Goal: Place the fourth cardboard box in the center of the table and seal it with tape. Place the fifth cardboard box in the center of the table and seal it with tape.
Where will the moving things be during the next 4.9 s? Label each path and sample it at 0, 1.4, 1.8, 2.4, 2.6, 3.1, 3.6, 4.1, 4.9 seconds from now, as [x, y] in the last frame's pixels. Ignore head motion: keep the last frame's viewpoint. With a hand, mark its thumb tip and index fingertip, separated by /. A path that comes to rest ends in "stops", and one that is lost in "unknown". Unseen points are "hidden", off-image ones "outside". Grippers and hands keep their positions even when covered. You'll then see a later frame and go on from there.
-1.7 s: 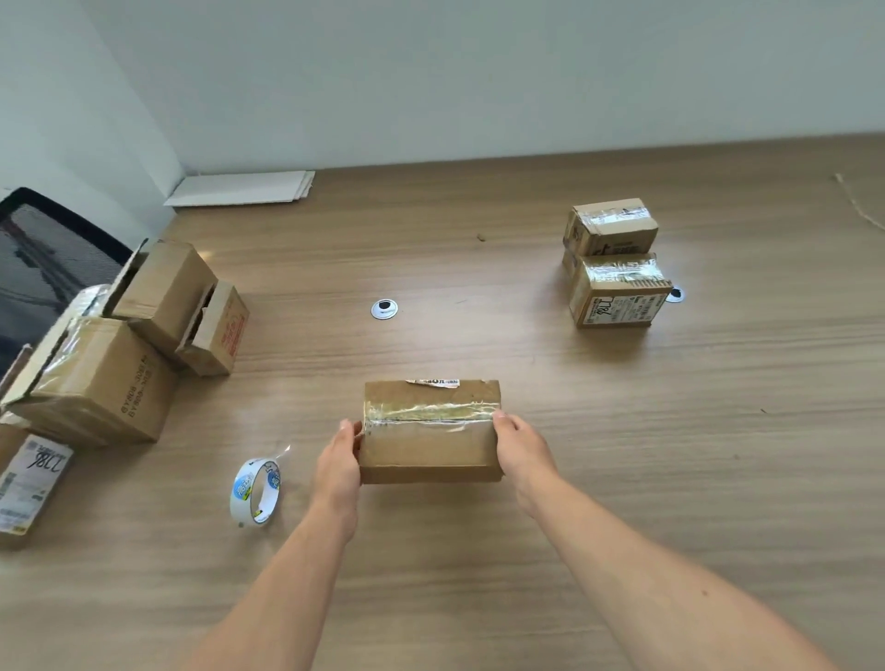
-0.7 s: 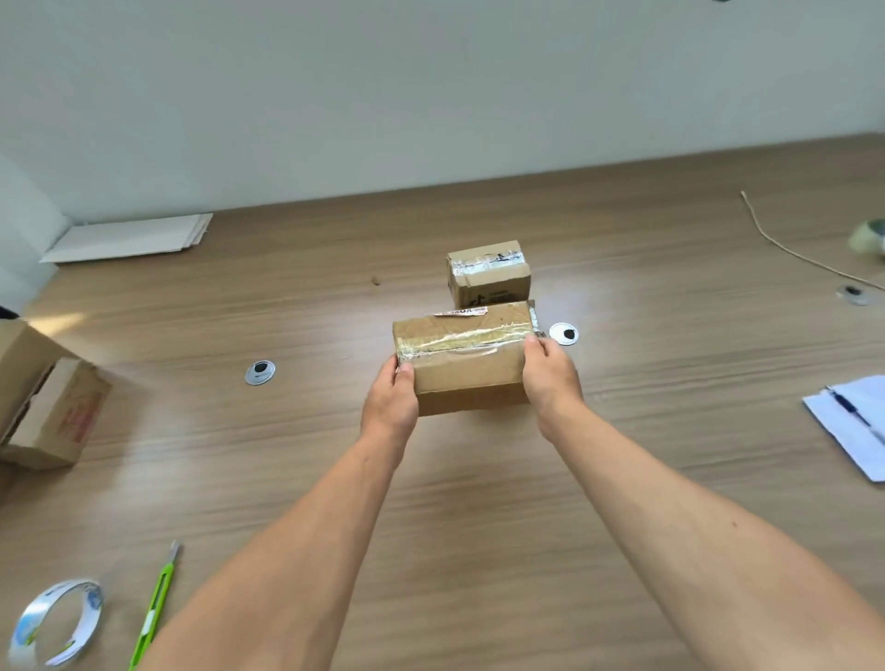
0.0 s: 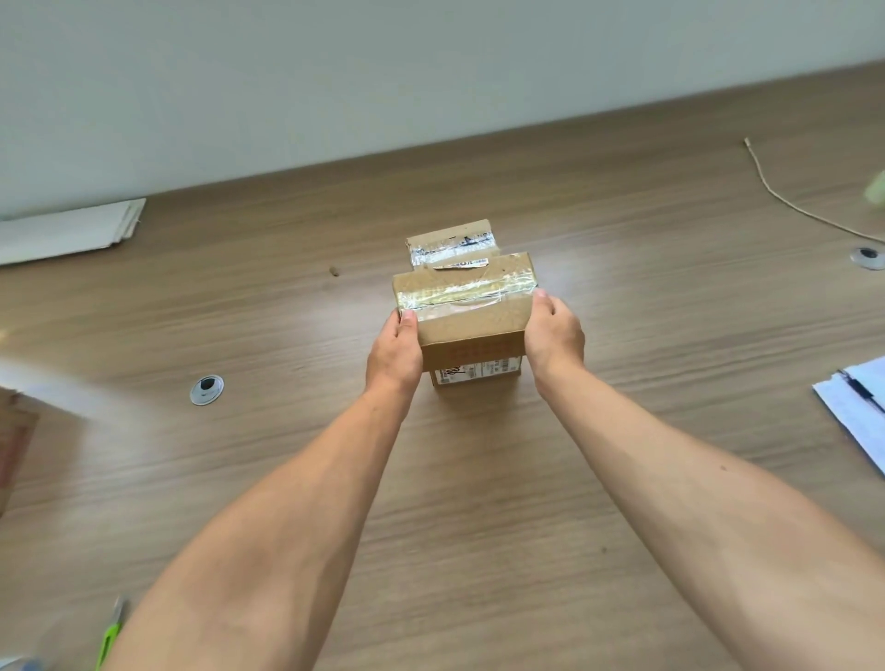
small narrow cardboard box: [14, 450] [14, 450] [14, 450] [14, 450] [14, 450] [14, 450] outside [7, 491] [162, 590]
left hand: [407, 312]/[425, 311] [163, 602]/[177, 584] outside outside outside outside outside outside [164, 636]/[170, 644]
right hand: [547, 288]/[529, 297] [286, 538]/[292, 573] [69, 663]/outside [2, 616]/outside outside outside outside outside/[42, 504] [212, 605]/[223, 579]

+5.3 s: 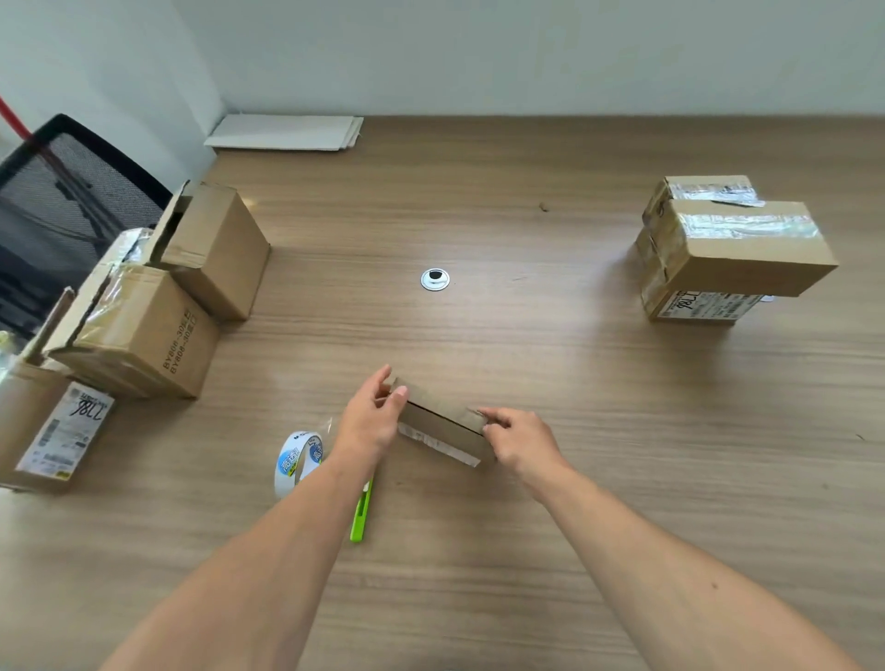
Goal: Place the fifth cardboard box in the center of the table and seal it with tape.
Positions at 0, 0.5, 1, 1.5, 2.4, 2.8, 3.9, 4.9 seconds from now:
small narrow cardboard box: [441, 426] [448, 442] [443, 443] [443, 443] [443, 443] [443, 443] [443, 443] [454, 448]
roll of clear tape: [297, 463] [297, 463] [297, 463] [299, 445] [256, 417] [366, 387] [466, 416] [478, 420]
left hand: [403, 389]/[390, 368] [401, 412]/[398, 410] [311, 390]/[310, 389] [297, 415]/[304, 442] [256, 391]/[254, 419] [368, 360]/[356, 387] [469, 394]/[446, 405] [479, 407]/[456, 420]
right hand: [484, 429]/[472, 414] [497, 405]/[492, 399] [427, 343]/[419, 335] [340, 445]/[327, 455] [317, 382]/[312, 388] [431, 372]/[425, 377] [514, 415]/[510, 416] [511, 432]/[503, 445]

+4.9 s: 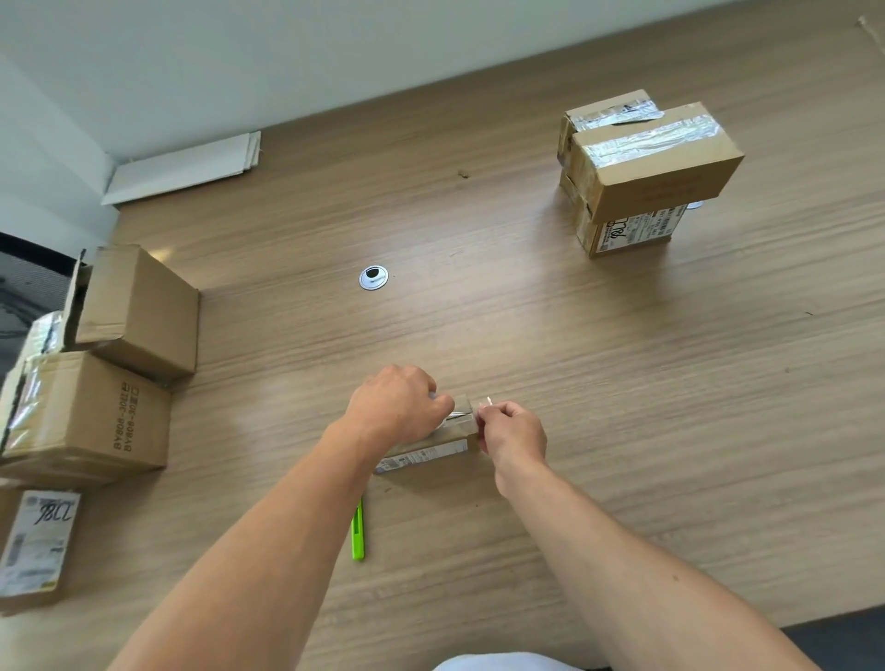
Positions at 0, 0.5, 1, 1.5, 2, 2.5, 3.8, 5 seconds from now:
small narrow cardboard box: [429, 440] [430, 439] [415, 444] [420, 439] [410, 445] [408, 440] [398, 446] [420, 427]
roll of clear tape: [440, 408] [441, 407] [417, 414] [387, 428] [385, 429] [365, 430] [337, 438] [338, 419]
left hand: [437, 395]/[417, 414] [438, 395]/[420, 415] [446, 399]/[419, 425] [392, 397]/[380, 427] [390, 403]/[373, 438] [380, 406]/[339, 437] [336, 423]/[313, 456] [336, 402]/[350, 406]
right hand: [480, 408]/[475, 423] [479, 414]/[495, 415] [458, 401]/[465, 398] [458, 403]/[448, 390] [444, 403]/[436, 409] [424, 404]/[434, 407] [406, 418]/[429, 414] [449, 405]/[451, 409]

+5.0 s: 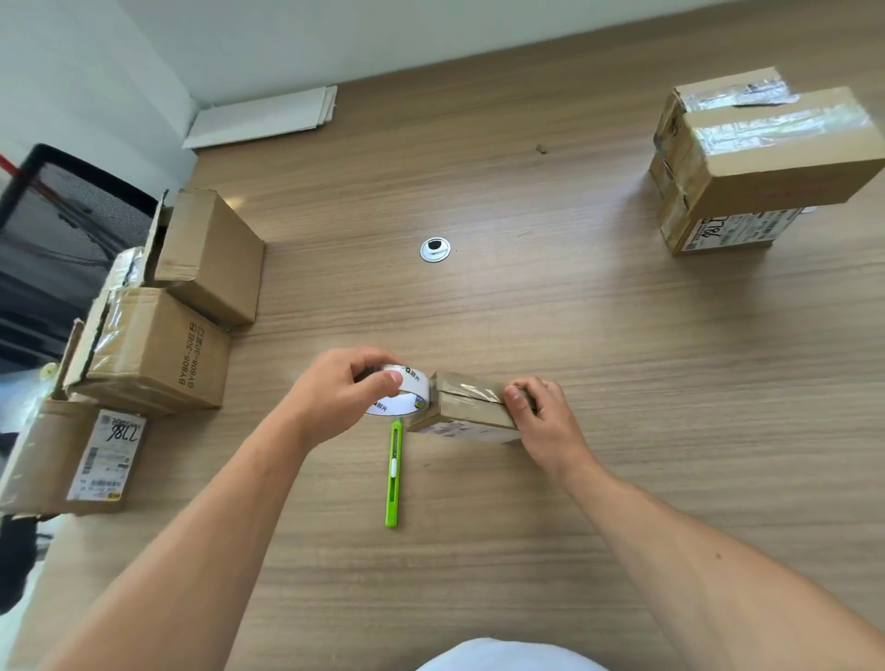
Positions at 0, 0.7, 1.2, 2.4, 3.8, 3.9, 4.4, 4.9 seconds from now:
small narrow cardboard box: [469, 410] [522, 408] [517, 411] [520, 409] [503, 427] [503, 431] [499, 441] [491, 437]
roll of clear tape: [394, 390] [526, 366] [540, 373] [453, 392] [492, 404] [505, 401] [523, 410] [473, 423]
left hand: [395, 374]/[406, 379] [561, 341]/[543, 344] [552, 340]/[533, 374] [461, 366]/[427, 394] [514, 388]/[472, 410] [525, 385]/[489, 406] [546, 396]/[498, 421] [495, 400]/[455, 426]
right hand: [501, 391]/[503, 396] [545, 347]/[519, 350] [550, 364]/[529, 381] [536, 369]/[535, 379] [559, 369]/[553, 365] [542, 376]/[541, 367] [544, 400]/[526, 406] [534, 399]/[524, 382]

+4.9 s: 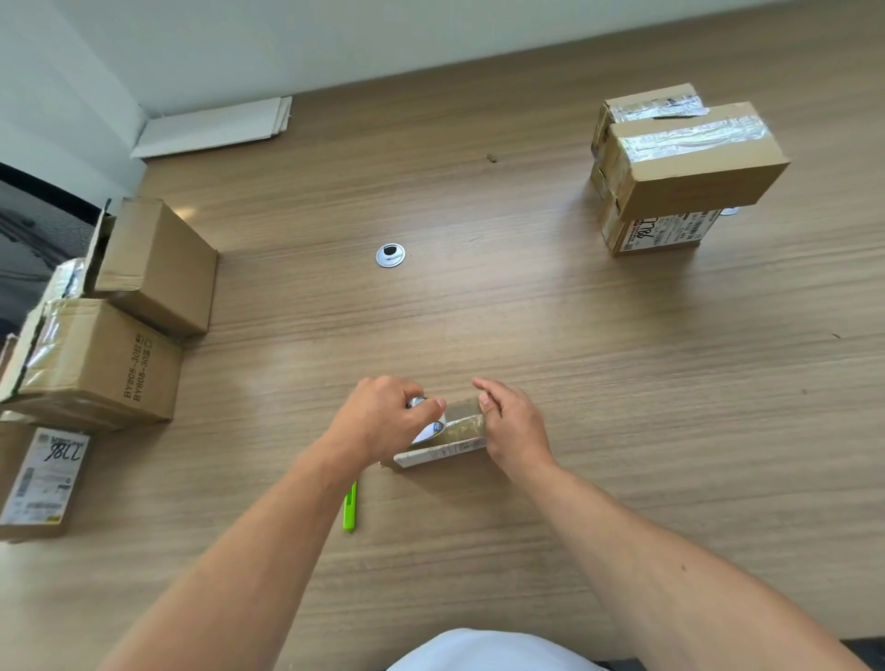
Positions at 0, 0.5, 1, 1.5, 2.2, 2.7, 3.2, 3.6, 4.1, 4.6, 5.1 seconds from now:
small narrow cardboard box: [445, 434] [440, 435] [435, 436] [431, 437] [430, 435] [434, 427] [439, 416] [463, 416] [472, 414] stops
roll of clear tape: [422, 419] [420, 421] [398, 423] [387, 430] [352, 448] [360, 439] [374, 404] [459, 386] [474, 381] [394, 405] [411, 427]
left hand: [442, 396]/[405, 423] [436, 406]/[389, 425] [416, 406]/[375, 422] [394, 408]/[377, 436] [368, 430]/[330, 452] [379, 418]/[346, 444] [378, 377]/[366, 412] [486, 349]/[463, 379] [486, 337]/[455, 370] [411, 371]/[375, 395] [422, 392]/[399, 425]
right hand: [485, 395]/[476, 380] [458, 402]/[473, 393] [459, 403]/[457, 392] [442, 406]/[457, 405] [447, 406]/[463, 412] [467, 400]/[470, 407] [478, 390]/[472, 383] [497, 360]/[477, 355] [496, 364]/[479, 377] [497, 358]/[492, 389] [492, 359]/[474, 367]

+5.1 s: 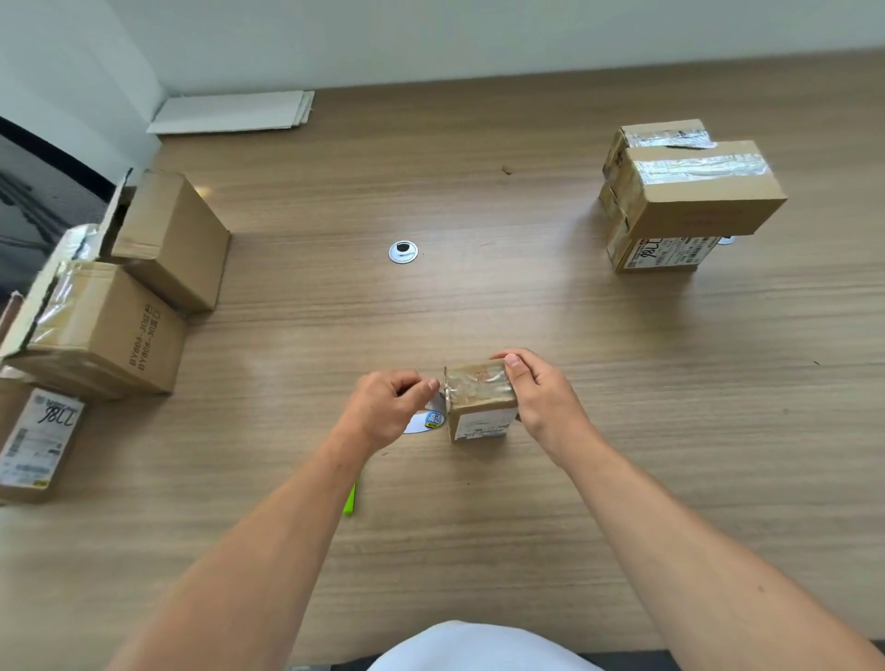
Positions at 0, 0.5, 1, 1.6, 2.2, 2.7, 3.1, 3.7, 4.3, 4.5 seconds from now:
roll of clear tape: [422, 414] [432, 418] [411, 416] [411, 416] [411, 416] [411, 416] [411, 416] [411, 416] [407, 443] [408, 443]
green utility knife: [350, 498] [350, 498] [344, 455] [382, 374] [387, 359] [386, 357] [361, 403] [350, 459] stops
left hand: [434, 382]/[409, 411] [434, 380]/[418, 414] [366, 433]/[345, 431] [392, 379]/[407, 371] [423, 377]/[427, 374] [424, 371]/[424, 368] [361, 409]/[361, 404] [426, 380]/[430, 377] [441, 409]/[443, 414] [444, 405]/[440, 416]

